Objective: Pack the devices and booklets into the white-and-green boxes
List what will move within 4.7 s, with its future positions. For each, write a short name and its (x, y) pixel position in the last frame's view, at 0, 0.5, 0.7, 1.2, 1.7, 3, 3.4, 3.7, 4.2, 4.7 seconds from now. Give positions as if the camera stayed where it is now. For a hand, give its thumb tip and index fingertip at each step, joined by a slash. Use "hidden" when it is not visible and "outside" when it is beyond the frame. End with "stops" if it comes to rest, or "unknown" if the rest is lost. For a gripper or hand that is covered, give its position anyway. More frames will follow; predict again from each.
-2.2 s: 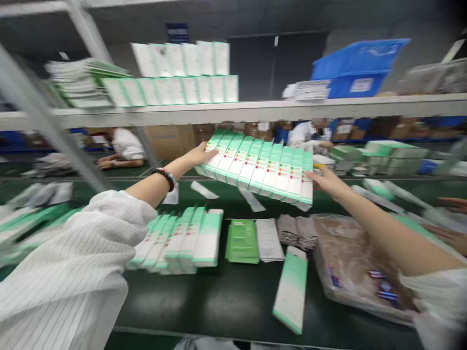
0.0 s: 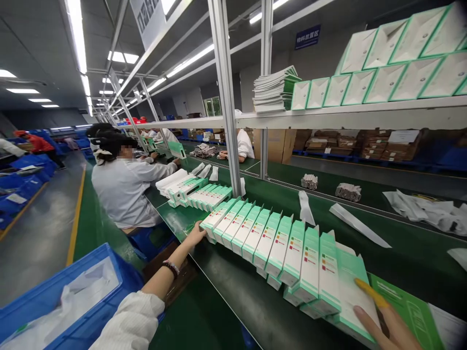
row of open white-and-green boxes: (281, 248) (288, 249) (286, 250) (288, 249) (287, 250) (289, 249) (288, 247) (289, 250) (293, 254) (290, 246)
pair of open white-and-green boxes: (220, 218) (223, 216) (222, 216) (222, 216) (209, 213) (213, 207) (210, 202) (234, 199) (275, 228) (275, 228)
left hand: (208, 226)/(207, 222) (212, 241)/(205, 220) (213, 237)/(207, 220) (211, 236)/(208, 220) (201, 230)/(196, 215) (205, 222)/(201, 209) (202, 218)/(196, 206) (227, 226)/(217, 209) (269, 262)/(246, 226) (261, 287)/(267, 287)
right hand: (354, 305)/(355, 287) (357, 303)/(358, 297) (355, 304)/(356, 296) (354, 303)/(356, 294) (354, 304)/(356, 288) (367, 300)/(368, 291) (365, 300)/(368, 291) (363, 303)/(365, 292) (365, 302)/(366, 290) outside/(440, 344)

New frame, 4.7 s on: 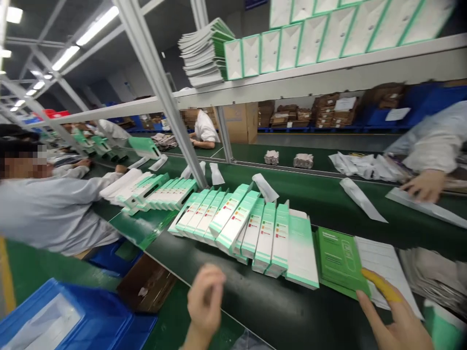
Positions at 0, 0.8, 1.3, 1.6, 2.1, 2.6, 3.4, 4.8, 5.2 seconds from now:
green booklet: (340, 260) (365, 327) (377, 341) (418, 326) outside outside (372, 309) stops
white folded leaflet: (383, 272) (383, 272) (394, 271) (381, 331) outside (358, 335) (327, 319) stops
single white-and-green box: (447, 329) (447, 329) (447, 329) (447, 329) (447, 329) (447, 329) outside outside outside
left hand: (218, 279)/(224, 278) (346, 305)/(371, 323) (356, 309)/(385, 332) (370, 296)/(406, 324) (410, 336)/(399, 318) (370, 317)/(362, 292) outside outside outside
right hand: (357, 291)/(361, 270) outside (438, 308)/(421, 303) outside (401, 313)/(393, 287) outside outside outside outside

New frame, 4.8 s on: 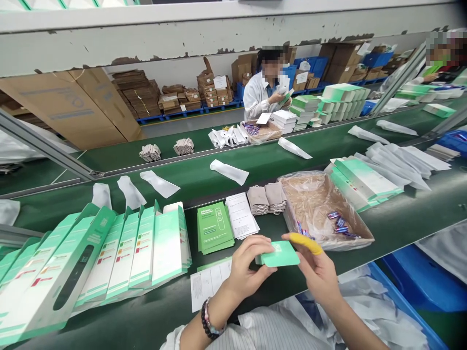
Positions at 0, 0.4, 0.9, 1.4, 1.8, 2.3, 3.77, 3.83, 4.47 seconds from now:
single white-and-green box: (279, 255) (276, 256) (266, 264) (268, 264) (275, 258) (270, 257) (241, 148) stops
blue-and-red battery pack: hidden (278, 251) (289, 245) (302, 238) hidden hidden hidden hidden hidden
left hand: (271, 260)/(275, 253) (266, 236)/(270, 240) (256, 240)/(273, 240) (280, 273)/(273, 243) (270, 261)/(272, 257) (275, 263)/(272, 258) (232, 273)/(241, 276) (234, 272)/(242, 275) (245, 268)/(254, 269)
right hand: (298, 253)/(293, 241) (284, 277)/(275, 261) (276, 278)/(269, 263) (295, 250)/(290, 235) (286, 247)/(281, 241) (283, 260)/(276, 249) (253, 147)/(254, 149) (255, 150)/(257, 150) (258, 210)/(257, 201)

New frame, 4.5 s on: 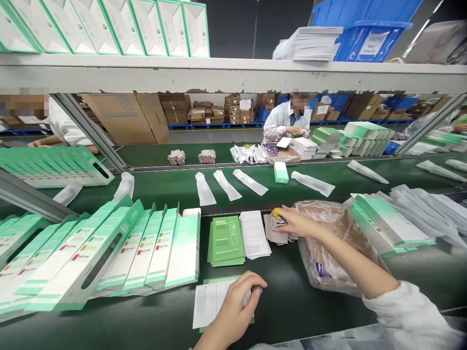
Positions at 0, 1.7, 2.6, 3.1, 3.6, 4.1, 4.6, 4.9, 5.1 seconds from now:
stack of grey pouches: (276, 227) hidden hidden (268, 238) (274, 228) stops
stack of grey pouches: (293, 233) (293, 233) (293, 233) (293, 233) (293, 233) (293, 233) (302, 237) (315, 242) (329, 247)
right hand: (276, 230)/(275, 222) (315, 212)/(315, 215) (393, 76)/(375, 76) (272, 236)/(262, 215) (273, 227)/(261, 219) (273, 225)/(263, 211) (300, 241)/(289, 222) unknown

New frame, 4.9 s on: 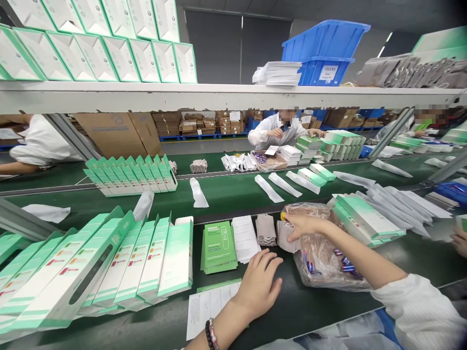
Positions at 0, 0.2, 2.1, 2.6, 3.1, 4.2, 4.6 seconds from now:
stack of grey pouches: (292, 235) (300, 236) hidden hidden (250, 254) (242, 258) (245, 261)
left hand: (278, 282)/(284, 263) (281, 274)/(274, 247) unknown

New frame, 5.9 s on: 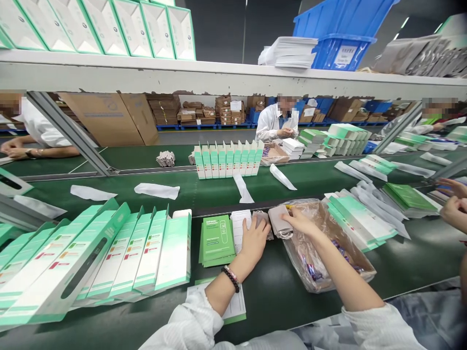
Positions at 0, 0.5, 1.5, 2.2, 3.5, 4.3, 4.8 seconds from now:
green booklet: (219, 297) (219, 297) (203, 296) (214, 317) (216, 290) (219, 284) (221, 272)
white folded leaflet: (219, 303) (219, 303) (209, 310) (212, 337) (208, 299) (213, 291) (217, 279)
stack of grey pouches: (261, 224) (249, 222) stops
stack of grey pouches: (281, 221) (267, 221) stops
single grey pouch: hidden hidden hidden hidden hidden (272, 212) (271, 229)
left hand: (265, 232)/(272, 226) (250, 231)/(259, 222) (213, 326)/(220, 288) (227, 321)/(231, 287) (226, 270)/(234, 270) (230, 265)/(233, 262) (233, 259)/(233, 254)
right hand: (281, 215)/(280, 211) (265, 208)/(266, 205) (241, 327)/(226, 288) (254, 332)/(233, 303) (268, 216)/(268, 207) (274, 209)/(276, 205) (269, 225)/(270, 215)

